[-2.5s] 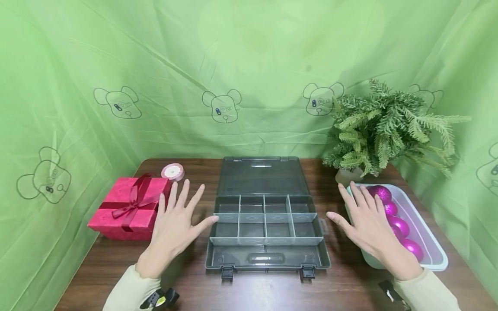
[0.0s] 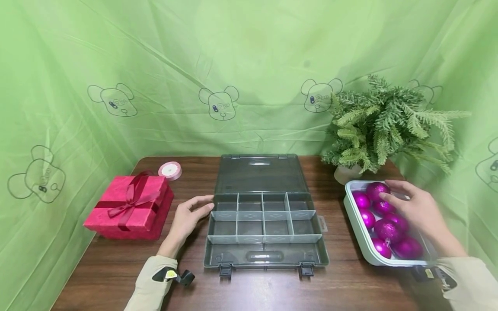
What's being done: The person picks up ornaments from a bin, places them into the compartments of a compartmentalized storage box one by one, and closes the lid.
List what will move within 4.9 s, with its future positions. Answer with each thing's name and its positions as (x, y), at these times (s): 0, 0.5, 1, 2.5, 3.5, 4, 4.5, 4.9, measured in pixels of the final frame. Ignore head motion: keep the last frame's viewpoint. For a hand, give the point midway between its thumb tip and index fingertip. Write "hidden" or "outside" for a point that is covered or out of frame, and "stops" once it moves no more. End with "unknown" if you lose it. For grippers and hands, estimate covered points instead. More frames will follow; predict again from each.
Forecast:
glittery magenta ball ornament: (377, 192) (376, 191) (378, 190) (320, 198) (260, 187) (239, 187) (229, 195) (227, 197)
right hand: (386, 188) (385, 189) (387, 189) (328, 199) (264, 187) (241, 186) (228, 193) (226, 195)

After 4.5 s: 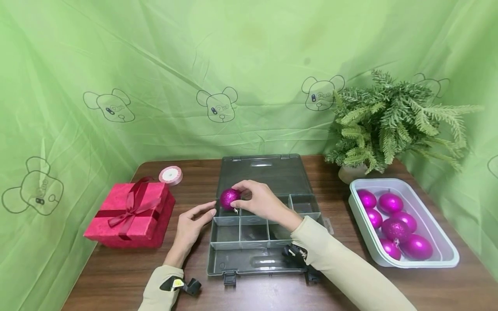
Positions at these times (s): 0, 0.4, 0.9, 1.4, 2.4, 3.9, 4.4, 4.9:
glittery magenta ball ornament: (395, 229) (395, 229) (395, 229) (395, 229) (395, 229) (395, 229) (395, 226) (386, 214)
right hand: (230, 198) (228, 199) (227, 203) (229, 203) (304, 199) (398, 225) (399, 225) (394, 211)

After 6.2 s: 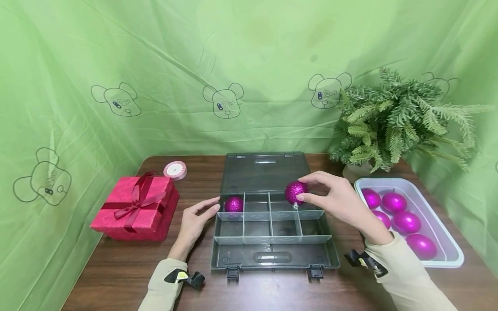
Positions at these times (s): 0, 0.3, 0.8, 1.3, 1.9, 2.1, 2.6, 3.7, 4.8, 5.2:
glittery magenta ball ornament: (296, 193) (280, 191) (262, 194) (258, 197) (257, 199) (257, 200) (257, 200) (255, 204) stops
right hand: (298, 189) (279, 188) (261, 191) (255, 194) (254, 197) (254, 198) (254, 199) (291, 191) (366, 204) (378, 211)

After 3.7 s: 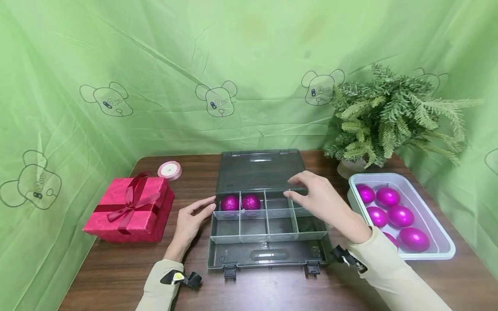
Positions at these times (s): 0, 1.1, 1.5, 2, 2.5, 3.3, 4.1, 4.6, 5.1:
smooth magenta ball ornament: (377, 217) (377, 217) (377, 217) (376, 216) (376, 208) (372, 195) (324, 193) (294, 190) (282, 192)
right hand: (286, 189) (360, 199) (372, 206) (372, 215) (377, 206) (378, 193) (327, 192) (295, 187) (282, 190)

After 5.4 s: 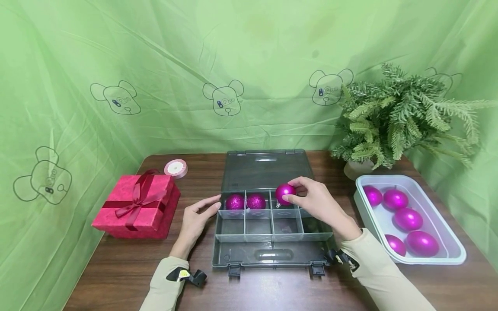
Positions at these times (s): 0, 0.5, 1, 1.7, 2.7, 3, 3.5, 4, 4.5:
right hand: (286, 192) (284, 196) (290, 193) (335, 189) (383, 195) (397, 197) (407, 209) (405, 214) (403, 214)

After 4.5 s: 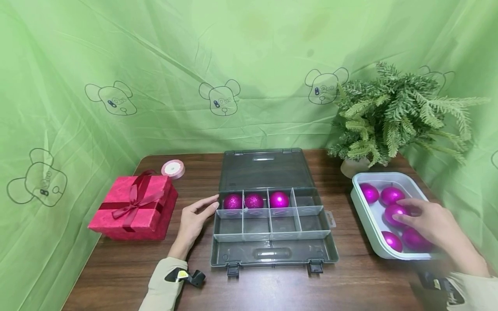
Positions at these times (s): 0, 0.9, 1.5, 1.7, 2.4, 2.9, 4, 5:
smooth magenta ball ornament: (397, 215) (377, 196) (348, 194) (337, 194) (315, 191) (307, 195) (305, 197) (305, 199)
right hand: (399, 210) (383, 192) (352, 191) (341, 191) (318, 188) (308, 193) (305, 196) (333, 194)

